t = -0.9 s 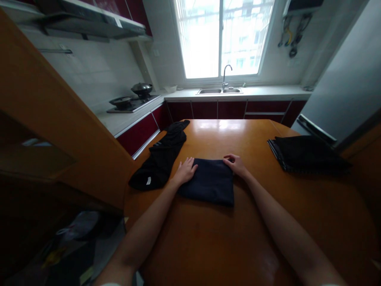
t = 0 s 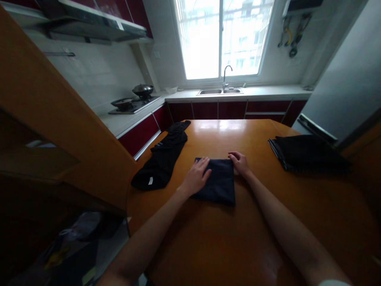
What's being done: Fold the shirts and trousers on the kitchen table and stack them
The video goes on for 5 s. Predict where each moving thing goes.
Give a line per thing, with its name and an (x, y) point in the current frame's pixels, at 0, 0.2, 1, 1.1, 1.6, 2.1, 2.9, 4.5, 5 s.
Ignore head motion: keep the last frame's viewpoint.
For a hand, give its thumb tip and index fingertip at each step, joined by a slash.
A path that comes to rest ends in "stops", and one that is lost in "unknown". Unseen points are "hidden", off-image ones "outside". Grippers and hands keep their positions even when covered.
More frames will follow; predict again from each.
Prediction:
folded navy garment: (213, 181) (213, 181) (211, 176) (215, 174) (236, 194) (235, 195) (237, 201) (317, 136) (314, 143)
left hand: (210, 171)/(210, 159) (239, 213)/(245, 190) (233, 203)/(241, 197) (232, 206)/(240, 200) (200, 200)/(215, 194) (253, 246)/(253, 221) (209, 212)/(200, 191) (292, 132)/(284, 126) (295, 139)/(286, 131)
right hand: (229, 155)/(227, 154) (226, 159)/(224, 157) (227, 157)/(226, 158) (230, 159)/(230, 160) (244, 234)/(244, 239) (253, 184)/(251, 185) (244, 184)/(247, 183) unknown

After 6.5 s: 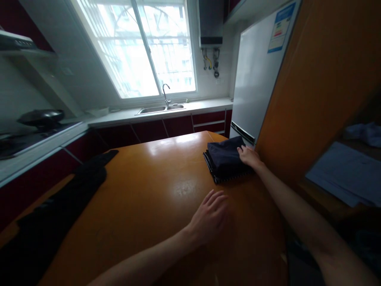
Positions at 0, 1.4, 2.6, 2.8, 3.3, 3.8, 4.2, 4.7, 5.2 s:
black polo shirt with striped sleeve: (58, 211) (58, 211) (65, 220) (50, 229) (78, 223) (99, 228) (126, 220) (130, 216) (141, 230)
left hand: (225, 213)/(231, 205) (153, 229)/(157, 211) (45, 228)/(44, 221) (72, 210)/(74, 199) (137, 215)/(137, 199) (159, 236)/(165, 220) (116, 211)/(111, 201) (96, 215)/(103, 197) (46, 251)/(40, 235)
right hand: (238, 146)/(241, 145) (158, 224)/(160, 209) (158, 225)/(161, 210) (159, 225)/(162, 210) (158, 224)/(160, 208) (159, 211)/(161, 200) (158, 219)/(160, 207) (162, 220)/(167, 204) (204, 217)/(205, 203)

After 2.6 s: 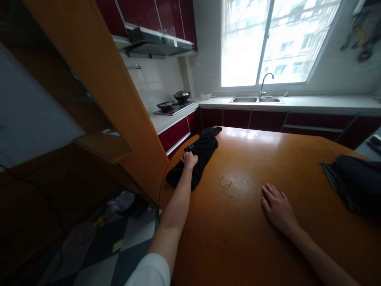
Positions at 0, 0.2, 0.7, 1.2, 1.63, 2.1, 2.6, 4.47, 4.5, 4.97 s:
black polo shirt with striped sleeve: (198, 156) (195, 157) (207, 162) (222, 172) (226, 177) (230, 176) (244, 191) (252, 197) (253, 196) (260, 197)
left hand: (195, 155)/(193, 152) (209, 153)/(208, 147) (245, 179)/(245, 168) (273, 207)/(276, 198) (227, 167)/(223, 159) (217, 163)/(220, 153) (200, 168)/(197, 158) (224, 143)/(224, 141) (225, 144)/(225, 141) (222, 175)/(224, 177)
right hand: (263, 198)/(262, 188) (264, 198)/(262, 188) (263, 196)/(262, 186) (274, 189)/(269, 180) (264, 193)/(262, 185) (267, 196)/(269, 186) (321, 226)/(318, 212) (290, 155)/(292, 157) (290, 155)/(292, 157) (318, 211)/(309, 210)

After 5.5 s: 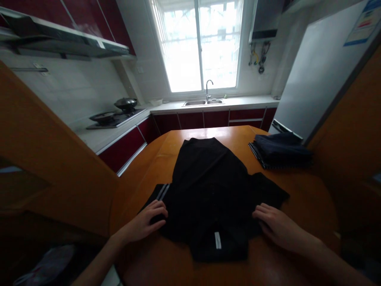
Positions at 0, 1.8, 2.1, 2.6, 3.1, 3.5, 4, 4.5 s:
black polo shirt with striped sleeve: (210, 191) (205, 196) (206, 197) (205, 197) (205, 196) (205, 195) (207, 195) (209, 198)
left hand: (166, 220)/(167, 221) (214, 165)/(216, 161) (213, 166)/(216, 161) (212, 166)/(214, 156) (211, 167)/(212, 152) (212, 167)/(212, 152) (213, 166)/(213, 158) (213, 166)/(214, 160)
right hand: (263, 222)/(254, 224) (220, 160)/(221, 161) (217, 157)/(218, 159) (213, 151)/(214, 153) (210, 157)/(208, 158) (214, 149)/(213, 144) (232, 143)/(229, 140) (236, 151)/(240, 150)

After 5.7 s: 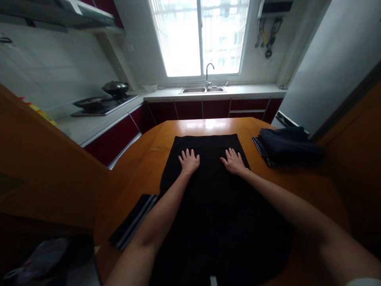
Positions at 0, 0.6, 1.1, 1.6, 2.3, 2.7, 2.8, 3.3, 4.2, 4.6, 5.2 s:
left hand: (201, 155)/(195, 150) (187, 142)/(185, 138) (207, 148)/(207, 141) (157, 149)/(155, 149) (134, 219)/(125, 225) (128, 217)/(123, 222) (126, 216)/(121, 221) (154, 265)/(162, 244) (195, 211)/(197, 196) (183, 196)/(178, 182) (240, 193)/(240, 181)
right hand: (221, 158)/(225, 151) (225, 143)/(228, 138) (212, 145)/(213, 138) (259, 163)/(255, 161) (289, 210)/(292, 213) (302, 216)/(306, 218) (304, 216)/(306, 215) (287, 244)/(279, 235) (235, 206)/(232, 190) (249, 191)/(251, 178) (268, 195)/(268, 197)

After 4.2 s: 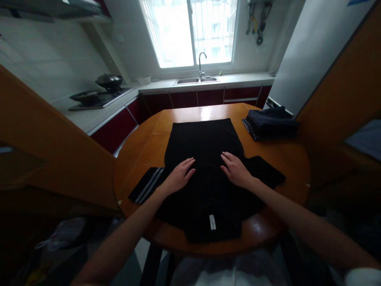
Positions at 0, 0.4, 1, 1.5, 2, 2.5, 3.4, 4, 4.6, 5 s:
left hand: (193, 171)/(194, 163) (183, 166)/(178, 157) (228, 159)/(229, 151) (243, 154)/(242, 145) (234, 129)/(233, 124) (235, 124)/(232, 120) (196, 129)/(195, 125) (205, 163)/(205, 152) (206, 149)/(207, 142) (189, 133)/(187, 129)
right hand: (224, 166)/(221, 157) (236, 159)/(239, 150) (252, 161)/(252, 162) (254, 162)/(254, 163) (254, 161)/(254, 163) (259, 150)/(259, 155) (265, 151)/(265, 155) (246, 148)/(243, 145) (210, 147)/(211, 139) (220, 131)/(224, 126)

